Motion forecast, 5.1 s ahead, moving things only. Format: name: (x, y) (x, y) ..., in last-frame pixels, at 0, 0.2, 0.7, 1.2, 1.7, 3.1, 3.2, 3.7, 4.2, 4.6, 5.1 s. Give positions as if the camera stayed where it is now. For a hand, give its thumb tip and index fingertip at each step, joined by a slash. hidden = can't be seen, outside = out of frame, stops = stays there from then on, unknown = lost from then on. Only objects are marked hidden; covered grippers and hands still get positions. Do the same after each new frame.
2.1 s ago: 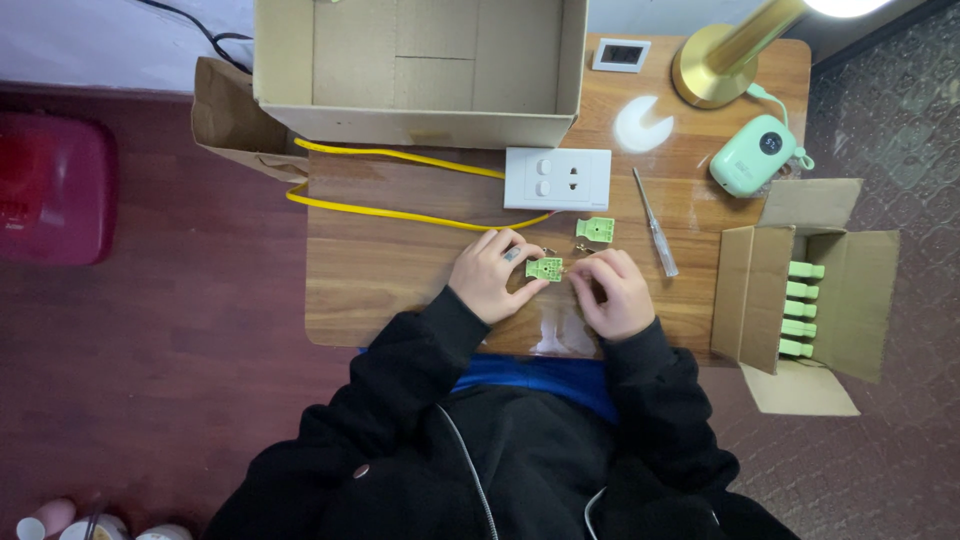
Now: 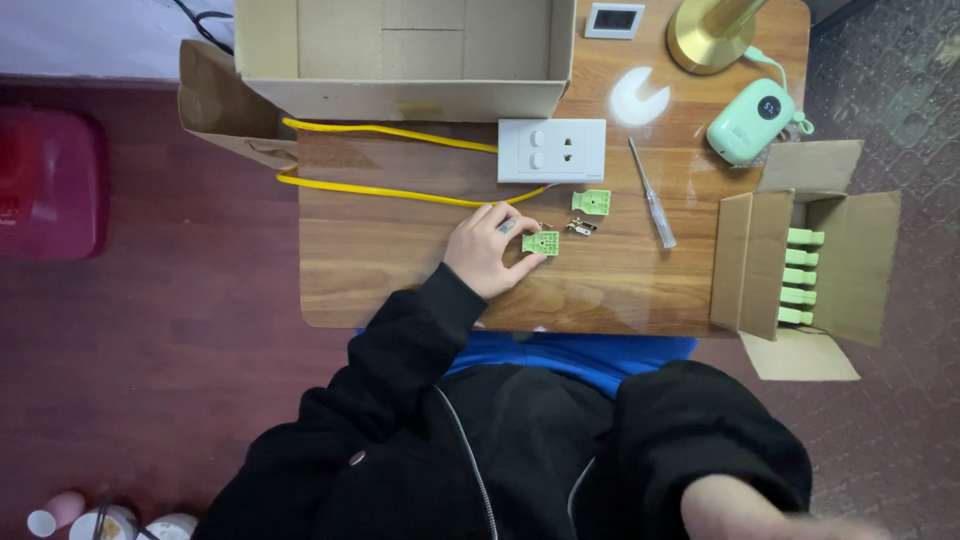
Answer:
yellow cable: (375, 191) (375, 191) (375, 191) (372, 192) (362, 209) stops
metal plug prong: (581, 231) (581, 231) (581, 231) (581, 231) (581, 231) (581, 231) (572, 230) (569, 232) (555, 246) stops
left hand: (543, 257)/(535, 234) (544, 255)/(536, 234) (540, 247)/(535, 223) (517, 208)/(528, 197) (496, 237)/(505, 234) (507, 243)/(513, 244) stops

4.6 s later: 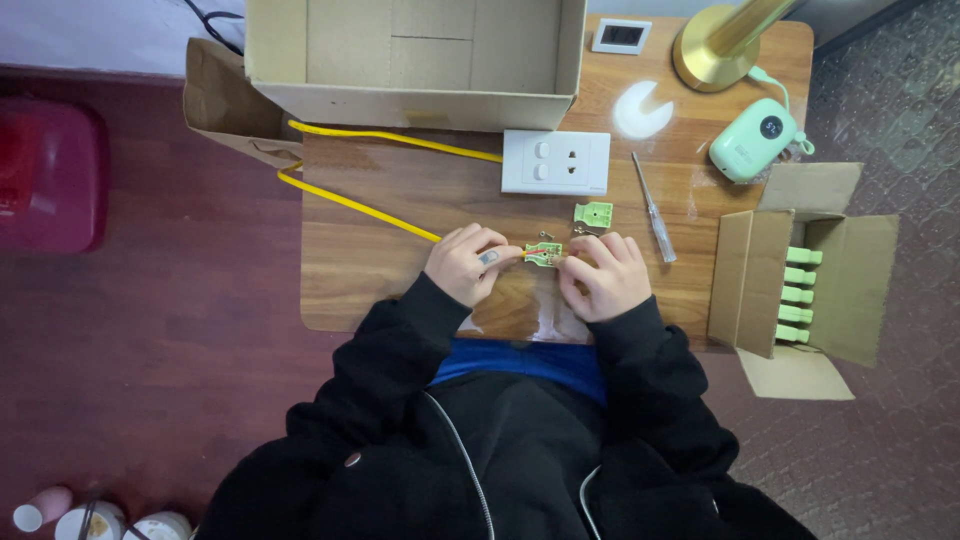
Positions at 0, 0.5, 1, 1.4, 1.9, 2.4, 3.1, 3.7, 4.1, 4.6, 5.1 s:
green plug housing cover: (594, 214) (594, 214) (594, 214) (594, 214) (594, 214) (594, 214) (592, 214) (595, 223) (584, 232) (546, 254) (544, 254)
metal plug prong: (582, 231) (582, 231) (580, 232) (559, 248) (558, 250) (561, 251) (561, 251) (561, 251) (561, 251) hidden hidden
right hand: (562, 268)/(571, 275) (573, 254)/(573, 247) (591, 237)/(593, 239) (575, 247)/(568, 250) (582, 255)/(571, 260) (596, 234)/(582, 226) (605, 221)/(603, 213) (592, 233)/(607, 210) (580, 246)/(594, 219) (553, 268)/(551, 241) (548, 267)/(549, 246)

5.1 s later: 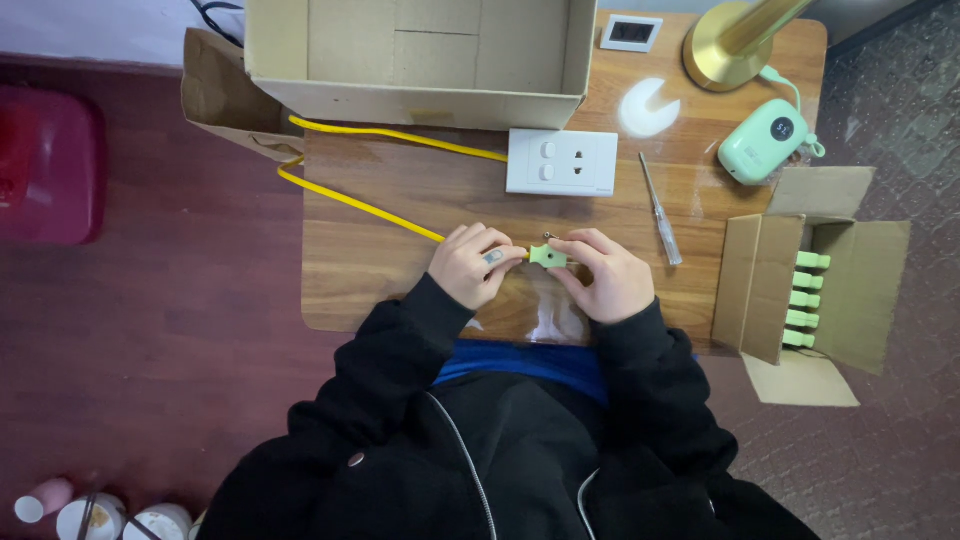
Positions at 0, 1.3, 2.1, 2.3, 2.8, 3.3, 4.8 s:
left hand: (522, 257)/(521, 256) (543, 276)/(546, 269) (550, 236)/(540, 235) (549, 237)/(538, 236) (547, 236)/(537, 233) (551, 267)/(540, 259) (537, 271)/(538, 265)

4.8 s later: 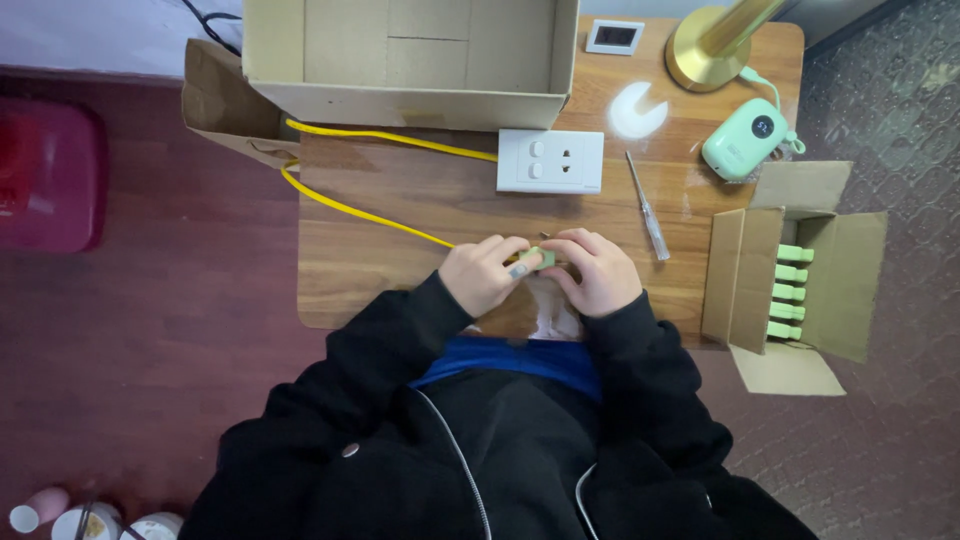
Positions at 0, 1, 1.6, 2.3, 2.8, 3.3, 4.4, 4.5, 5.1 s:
green plug housing base: (540, 260) (539, 249) (531, 217) stops
green plug housing cover: (540, 258) (539, 247) (530, 215) stops
clear-handled screwdriver: (648, 212) (648, 212) (648, 212) (648, 212) (648, 212) (648, 212) (622, 243) (601, 259) (584, 259)
left hand: (527, 267)/(528, 261) (534, 259)/(533, 245) (531, 231)/(523, 221) (530, 232)/(523, 219) (532, 236)/(527, 220) (533, 241)/(530, 223) (531, 231)/(527, 219) stops
right hand: (540, 269)/(545, 247) (553, 248)/(556, 225) (552, 240)/(556, 237) (549, 238)/(554, 236) (545, 232)/(548, 231) (543, 226)/(552, 228) (642, 258)/(649, 248) (622, 271)/(624, 261) (607, 276)/(593, 272)

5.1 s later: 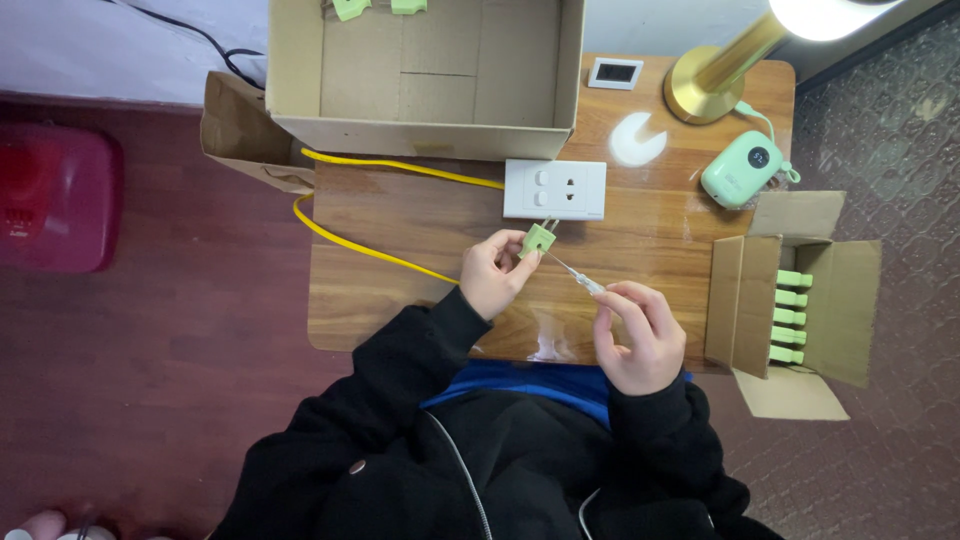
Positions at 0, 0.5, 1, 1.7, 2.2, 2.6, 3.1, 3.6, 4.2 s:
right hand: (610, 301)/(597, 296) (600, 299)/(592, 289) (592, 297)/(590, 275) (595, 298)/(596, 264) (597, 302)/(582, 275) (594, 300)/(592, 292) (583, 301)/(595, 289) (592, 287)/(602, 299) (592, 290)/(596, 291)

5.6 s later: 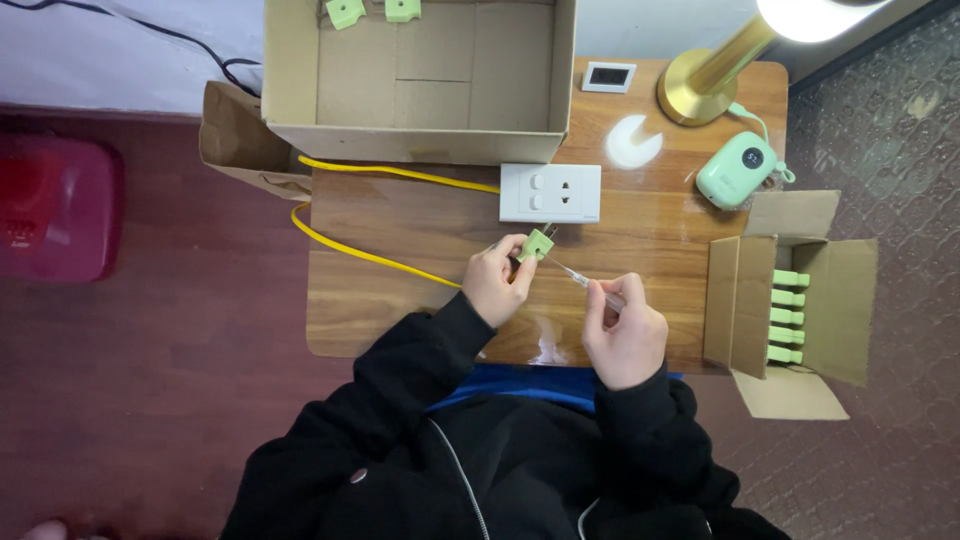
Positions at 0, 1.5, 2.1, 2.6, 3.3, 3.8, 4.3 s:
green plug housing base: (535, 246) (538, 251) (552, 256) (570, 193) stops
green plug housing cover: (535, 245) (538, 249) (552, 255) (570, 193) stops
yellow cable: (369, 256) (368, 259) (371, 254) (397, 233) (398, 215) (398, 186) (398, 187)
clear-handled screwdriver: (582, 280) (647, 240) (646, 253) stops
left hand: (532, 260)/(530, 245) (535, 263)/(532, 249) (539, 277)/(546, 252) (535, 284)/(558, 268) (547, 221)/(525, 180) (550, 223)/(533, 183) (548, 227)/(534, 183)
right hand: (595, 286)/(603, 297) (652, 258)/(666, 242) (537, 271)/(530, 267) (570, 213)/(566, 200) (570, 200)/(580, 182) (558, 196)/(572, 177) (561, 201)/(572, 178)

